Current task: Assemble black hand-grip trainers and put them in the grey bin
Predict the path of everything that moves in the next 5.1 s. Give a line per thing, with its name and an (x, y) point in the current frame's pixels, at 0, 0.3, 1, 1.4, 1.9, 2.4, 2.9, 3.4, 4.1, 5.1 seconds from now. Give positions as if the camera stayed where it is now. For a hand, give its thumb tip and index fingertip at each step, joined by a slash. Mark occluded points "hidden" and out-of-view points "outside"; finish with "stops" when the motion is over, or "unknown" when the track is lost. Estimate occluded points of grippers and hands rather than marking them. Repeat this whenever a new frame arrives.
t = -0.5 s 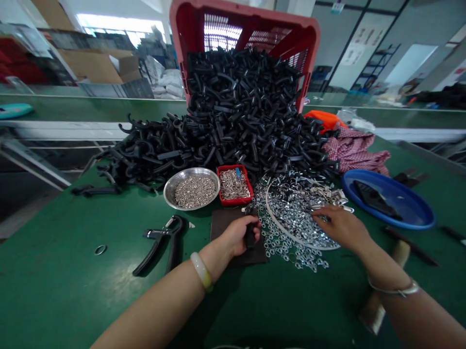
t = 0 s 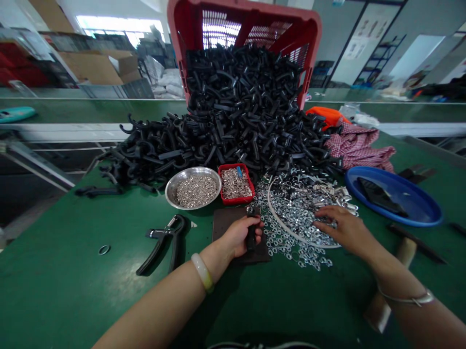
black plastic grip handle: (251, 238) (251, 237) (251, 237) (244, 233) (244, 237) (244, 239) (240, 235) (238, 223) (242, 220) (239, 234)
silver spring and adjuster assembly: hidden hidden hidden hidden hidden hidden (254, 209) (242, 203) (249, 207) (243, 212)
left hand: (260, 220)/(259, 218) (261, 220)/(260, 219) (254, 209)/(258, 219) (252, 204)/(253, 213) (255, 209)/(254, 214) (256, 210)/(255, 215) (247, 208)/(251, 213) (220, 199)/(245, 221) (247, 199)/(245, 209) (243, 204)/(244, 214)
right hand: (316, 223)/(316, 218) (321, 219)/(322, 222) (257, 216)/(254, 209) (286, 201)/(282, 192) (289, 191)/(290, 191) (293, 191)/(294, 191) (263, 212)/(260, 200) (251, 240)/(239, 230) (256, 207)/(260, 228) (249, 207)/(251, 220)

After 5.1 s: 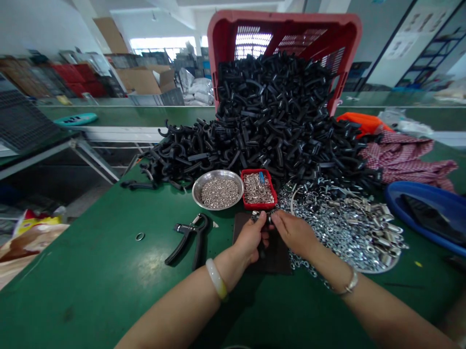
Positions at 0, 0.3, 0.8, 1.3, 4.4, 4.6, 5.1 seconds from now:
black plastic grip handle: (261, 240) (262, 241) (262, 241) (266, 231) (261, 231) (260, 231) (262, 226)
silver spring and adjuster assembly: (267, 218) (269, 216) (272, 221) (269, 221) (278, 233) (276, 231) (275, 222)
wooden-handled hammer: hidden hidden hidden hidden (294, 237) (319, 224) hidden
left hand: (268, 210)/(267, 221) (269, 209)/(268, 220) (272, 213)/(271, 223) (283, 245)/(274, 233) (267, 248)/(263, 222) (266, 247)/(262, 221) (272, 240)/(261, 216)
right hand: (273, 214)/(273, 227) (277, 215)/(277, 231) (280, 218)/(281, 238) (277, 224)/(277, 239) (326, 276)/(311, 247) (341, 278)/(342, 251) unknown

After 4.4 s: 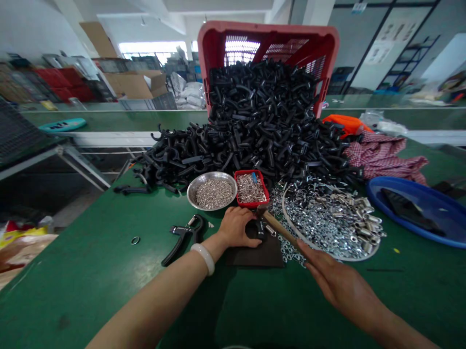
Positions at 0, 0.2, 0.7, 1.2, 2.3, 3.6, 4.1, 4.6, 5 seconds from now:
black plastic grip handle: (254, 230) (253, 229) (255, 225) (278, 220) (292, 237) (273, 234) (269, 244) (272, 245) (270, 220)
black plastic hooked grip handle: hidden hidden hidden hidden (191, 123) (263, 204) (253, 229) (253, 230) (268, 202)
silver spring and adjuster assembly: (270, 230) (268, 229) (267, 220) (287, 215) (294, 229) (278, 208) (270, 219) (270, 221) (275, 213)
wooden-handled hammer: (282, 232) (307, 218) hidden hidden hidden (405, 270) stops
left hand: (260, 245)/(255, 221) (259, 244)/(255, 220) (264, 237)/(254, 215) (290, 238)/(272, 208) (195, 118)/(193, 119) (274, 198)/(269, 206) (266, 202)/(264, 220) (268, 202)/(269, 218) (283, 223)/(265, 202)
right hand: (312, 266)/(298, 240) (324, 265)/(322, 239) unknown

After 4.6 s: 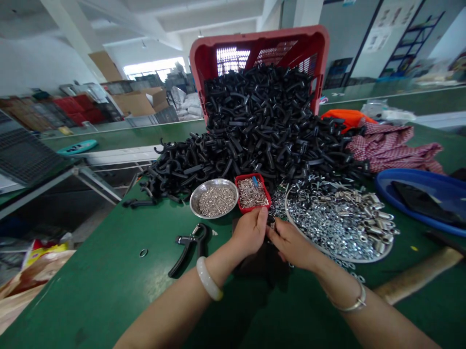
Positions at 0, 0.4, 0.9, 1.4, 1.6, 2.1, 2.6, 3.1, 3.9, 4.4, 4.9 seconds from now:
black plastic grip handle: (272, 250) (267, 224) (242, 238) (247, 241) (246, 236) stops
black plastic hooked grip handle: (252, 236) (267, 205) (251, 218) (258, 222) (251, 221) stops
silver spring and adjuster assembly: (271, 224) (276, 215) (264, 223) (269, 232) stops
left hand: (266, 206)/(270, 222) (283, 226)/(266, 205) (266, 254)/(252, 214) (267, 264)/(261, 215) (251, 205)/(248, 198) (249, 197)/(247, 196) (254, 197)/(253, 197) (255, 209)/(254, 214) (260, 223)/(258, 224) (264, 227)/(261, 226) (264, 237)/(262, 229)
right hand: (264, 225)/(269, 233) (273, 203)/(272, 211) (264, 203)/(266, 214) (254, 194)/(251, 193) (257, 194)/(252, 189) (260, 194)/(256, 184) (279, 214)/(275, 213) (279, 226)/(271, 220) (276, 227)/(275, 228) (279, 231)/(273, 222) (282, 235)/(273, 225)

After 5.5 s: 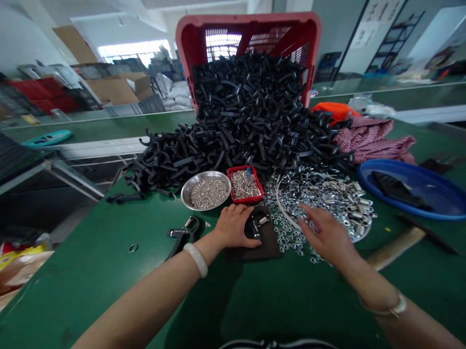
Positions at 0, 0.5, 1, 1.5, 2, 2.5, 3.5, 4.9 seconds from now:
black plastic grip handle: (252, 230) (253, 230) (246, 229) (242, 229) (242, 231) (243, 221) (239, 215) (235, 211)
black plastic hooked grip handle: (256, 212) (254, 213) (250, 212) (249, 212) (251, 213) (247, 226) (250, 227) (243, 229)
silver spring and adjuster assembly: (263, 220) (261, 219) (260, 221) (259, 219) (259, 221) (259, 217) (255, 213) (254, 210)
wooden-handled hammer: (399, 246) (395, 252) (349, 228) (296, 225) (349, 235) (412, 247) stops
small blue-handled tool: (249, 172) (249, 172) (249, 172) (249, 172) (249, 172) (249, 172) (249, 172) (267, 200)
left hand: (260, 244)/(254, 206) (259, 242)/(253, 207) (256, 244)/(252, 207) (256, 246)/(250, 207) (256, 244)/(249, 208) (254, 222)/(250, 216) (245, 221)/(240, 204) (242, 216)/(241, 201)
right hand: (305, 221)/(301, 205) (371, 248)/(390, 240) (359, 276)/(358, 242) (324, 265)/(313, 236) unknown

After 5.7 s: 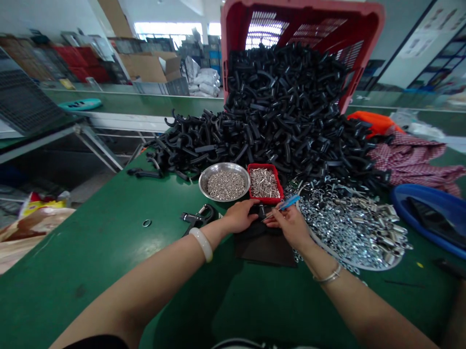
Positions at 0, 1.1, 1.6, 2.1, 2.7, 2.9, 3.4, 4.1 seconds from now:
small blue-handled tool: (288, 204) (291, 206) (296, 173) (257, 167) stops
left hand: (257, 215)/(259, 200) (257, 215)/(259, 201) (257, 216)/(258, 201) (223, 193)/(222, 189) (225, 187)/(225, 185) (229, 185)/(230, 183) (264, 211)/(266, 210) (263, 210)/(264, 209)
right hand: (272, 207)/(277, 207) (274, 211)/(278, 209) (278, 178)/(280, 176) (247, 177)/(250, 179) (235, 181)/(233, 183) (254, 187)/(251, 189) (285, 214)/(280, 216) (285, 218)/(281, 218)

